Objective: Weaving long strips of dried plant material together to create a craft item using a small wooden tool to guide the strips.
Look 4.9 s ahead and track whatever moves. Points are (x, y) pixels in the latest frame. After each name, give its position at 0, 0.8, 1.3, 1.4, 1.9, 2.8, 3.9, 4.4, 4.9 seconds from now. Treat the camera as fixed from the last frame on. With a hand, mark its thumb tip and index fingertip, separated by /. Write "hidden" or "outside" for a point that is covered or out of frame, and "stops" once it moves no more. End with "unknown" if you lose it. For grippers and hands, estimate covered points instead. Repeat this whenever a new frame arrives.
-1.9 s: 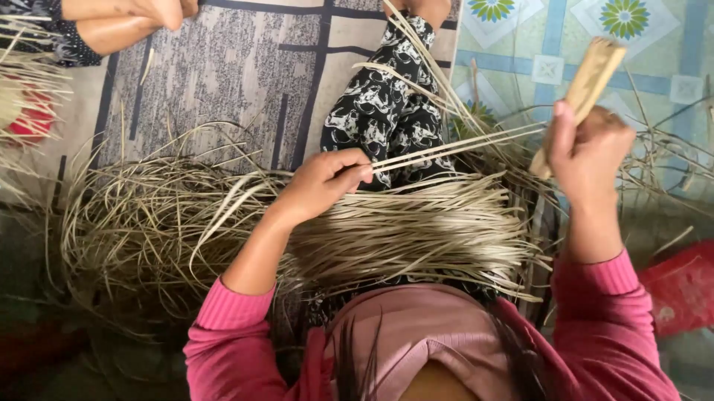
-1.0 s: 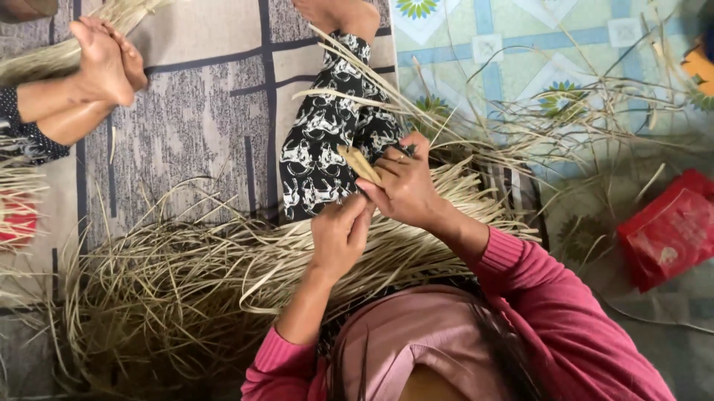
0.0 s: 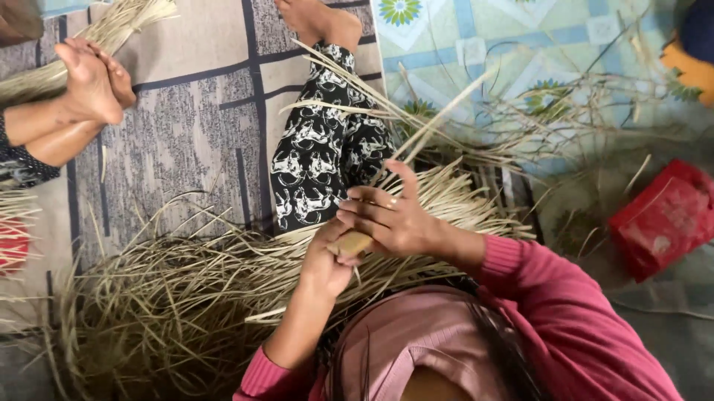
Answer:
flat wooden tool: (350, 244) outside (394, 179) (403, 163) (454, 117) (469, 104) (460, 96) (451, 103) (458, 103)
pair of dried plant strips: (396, 162) (412, 187) (383, 202) (389, 194) (388, 193) (371, 168) (392, 176) (388, 176) (377, 177)
left hand: (345, 220)/(348, 223) (324, 263)/(329, 259) (386, 221)/(383, 224) (377, 212)/(378, 214) (332, 235)/(339, 239) (305, 225)/(307, 219) (329, 223)/(332, 230) (330, 221)/(328, 223) (315, 214)/(324, 210)
right hand: (348, 225)/(343, 208) (618, 19)/(623, 36) (384, 198)/(393, 195) (408, 165)/(404, 145) (438, 130)/(454, 152) (455, 110)/(461, 132) (453, 100)/(468, 124) (438, 112)/(461, 127) (438, 113)/(449, 136)

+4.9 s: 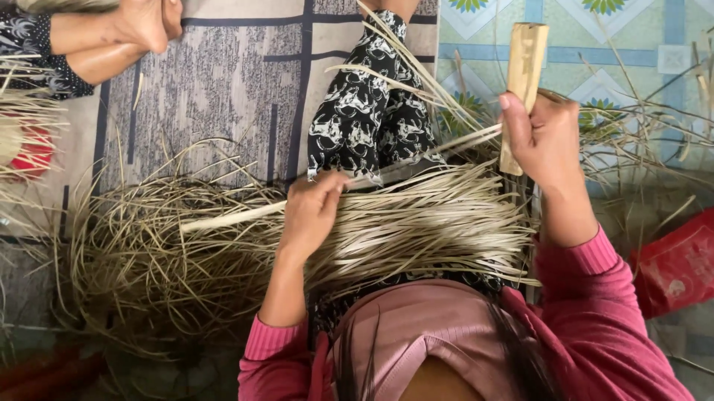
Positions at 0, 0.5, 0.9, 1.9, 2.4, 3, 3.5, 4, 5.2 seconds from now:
flat wooden tool: (522, 95) (465, 127) (533, 92) (394, 155) (551, 59) (404, 168) (478, 89) (386, 188) (422, 156)
pair of dried plant strips: (418, 157) (437, 172) (431, 160) (402, 186) (474, 164) (408, 194) (436, 171) (409, 163) (442, 163)
left hand: (346, 184)/(356, 182) (415, 187)/(426, 187) (349, 202)/(358, 202) (396, 198)/(394, 198) (411, 236)/(405, 244) (400, 206)/(397, 211) (388, 228)/(389, 233) (359, 183)/(363, 194) (404, 207)/(398, 210)
right hand: (498, 102)/(501, 129) (453, 145)/(476, 142) (516, 93)/(530, 133) (390, 177)/(405, 174) (529, 63)/(546, 83) (398, 189)/(411, 198) (467, 96)/(484, 112) (368, 188)/(366, 175) (421, 166)/(418, 157)

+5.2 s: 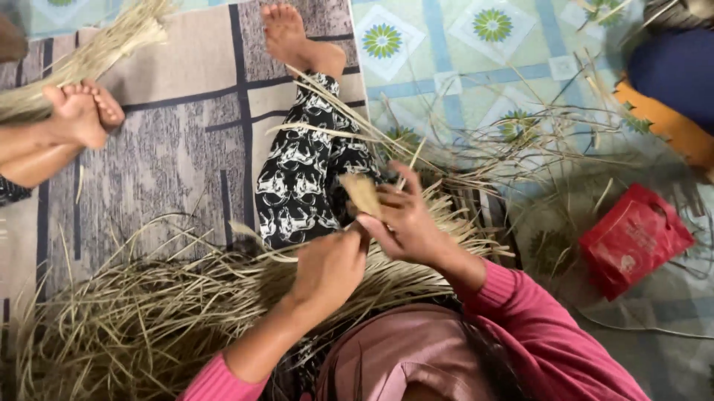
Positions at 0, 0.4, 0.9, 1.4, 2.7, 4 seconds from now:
flat wooden tool: (364, 198) (378, 167) (451, 133) (471, 125) (445, 92) (361, 249)
pair of dried plant strips: (385, 200) (367, 203) (366, 188) (372, 182) (400, 191) (397, 173)
left hand: (359, 247)/(355, 250) (354, 213)/(357, 210) (296, 229)/(298, 230) (294, 227)/(298, 229) (361, 251)/(364, 259) (350, 251)/(354, 254)
right hand: (365, 208)/(361, 199) (374, 183)/(379, 175) (439, 134)/(449, 157) (456, 122)/(459, 149) (428, 101)/(441, 101) (347, 237)/(353, 232)

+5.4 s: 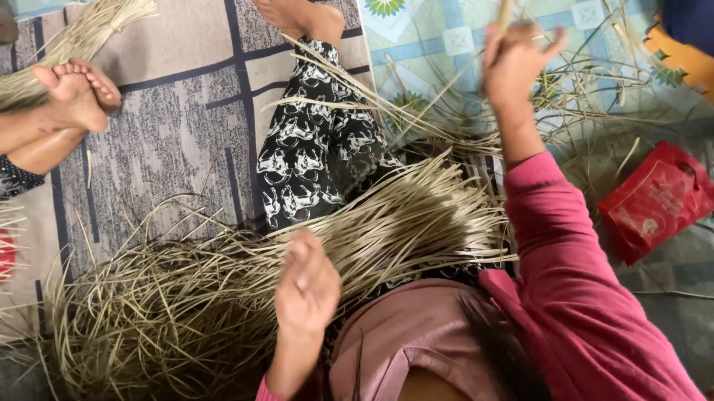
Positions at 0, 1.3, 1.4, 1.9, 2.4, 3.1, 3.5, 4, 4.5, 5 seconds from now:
flat wooden tool: (502, 22) (480, 152) (463, 157) (443, 156) (396, 123) (400, 148) (380, 169) (390, 175) (407, 163) (523, 93)
pair of dried plant strips: (413, 117) (200, 335) (187, 348) hidden hidden hidden hidden hidden hidden hidden
pair of dried plant strips: (351, 84) (351, 84) (351, 84) (351, 84) (360, 103) (345, 139) (326, 156) (320, 117) (357, 145) (369, 138)
right hand: (484, 30)/(493, 37) (457, 179)/(464, 180) (453, 185)/(457, 185) (441, 171)/(459, 178) (391, 136)/(400, 130) (392, 154)/(392, 147) (375, 170)/(372, 162) (375, 177)/(355, 187) (393, 149)/(379, 172) (521, 70)/(516, 72)

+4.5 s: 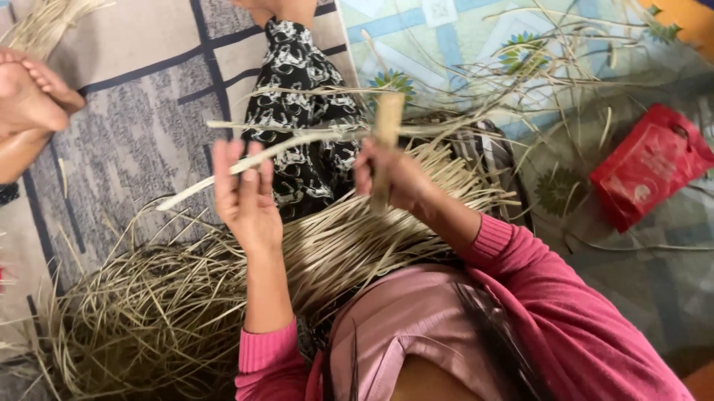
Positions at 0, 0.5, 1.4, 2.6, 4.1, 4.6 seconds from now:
flat wooden tool: (385, 147) (502, 61) (479, 81) (436, 104) (385, 182) (378, 108)
pair of dried plant strips: (324, 135) (341, 124) (299, 139) (294, 114) (373, 86) (352, 155)
left hand: (248, 170)/(214, 145) (206, 192)/(213, 191) (113, 259)/(105, 253) (155, 210)/(132, 190) (332, 111)/(347, 104) (340, 166)/(347, 164)
right hand: (369, 134)/(356, 159) (498, 36)/(492, 40) (472, 52)/(476, 63) (412, 102)/(414, 107) (371, 204)/(375, 212) (362, 119)/(374, 134)

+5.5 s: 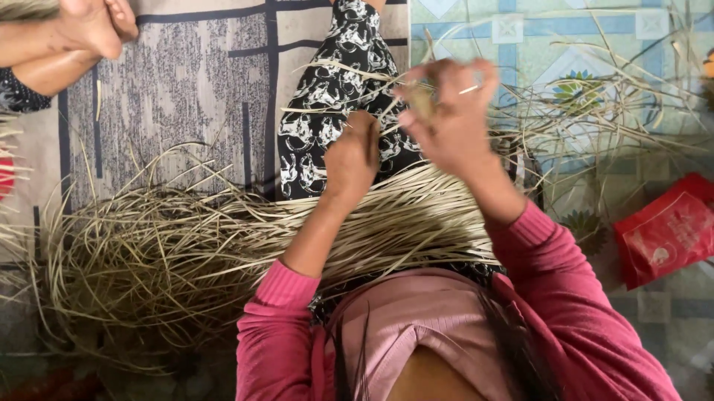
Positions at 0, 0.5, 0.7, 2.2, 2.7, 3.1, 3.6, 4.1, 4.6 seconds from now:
flat wooden tool: (419, 102) (371, 131) (367, 129) (495, 28) (383, 131) (416, 84) (520, 43) (409, 120) (387, 148)
pair of dried plant strips: (388, 111) (409, 118) (393, 144) (442, 151) (397, 157) (415, 159) (405, 151) (396, 136) (408, 151)
left hand: (372, 129)/(372, 125) (378, 167)/(382, 154) (377, 171)/(382, 166) (389, 233)/(394, 239) (395, 178)/(395, 174) (405, 199)/(409, 202) (385, 193)/(397, 200) (391, 162)/(396, 167) (396, 176)/(399, 181)
right hand: (396, 102)/(401, 93) (363, 139)/(386, 142) (363, 138)/(383, 142) (515, 18)/(520, 41) (376, 146)/(397, 156) (417, 76)/(417, 50) (541, 8)/(491, 36) (404, 143)/(389, 120) (389, 160)/(401, 157)

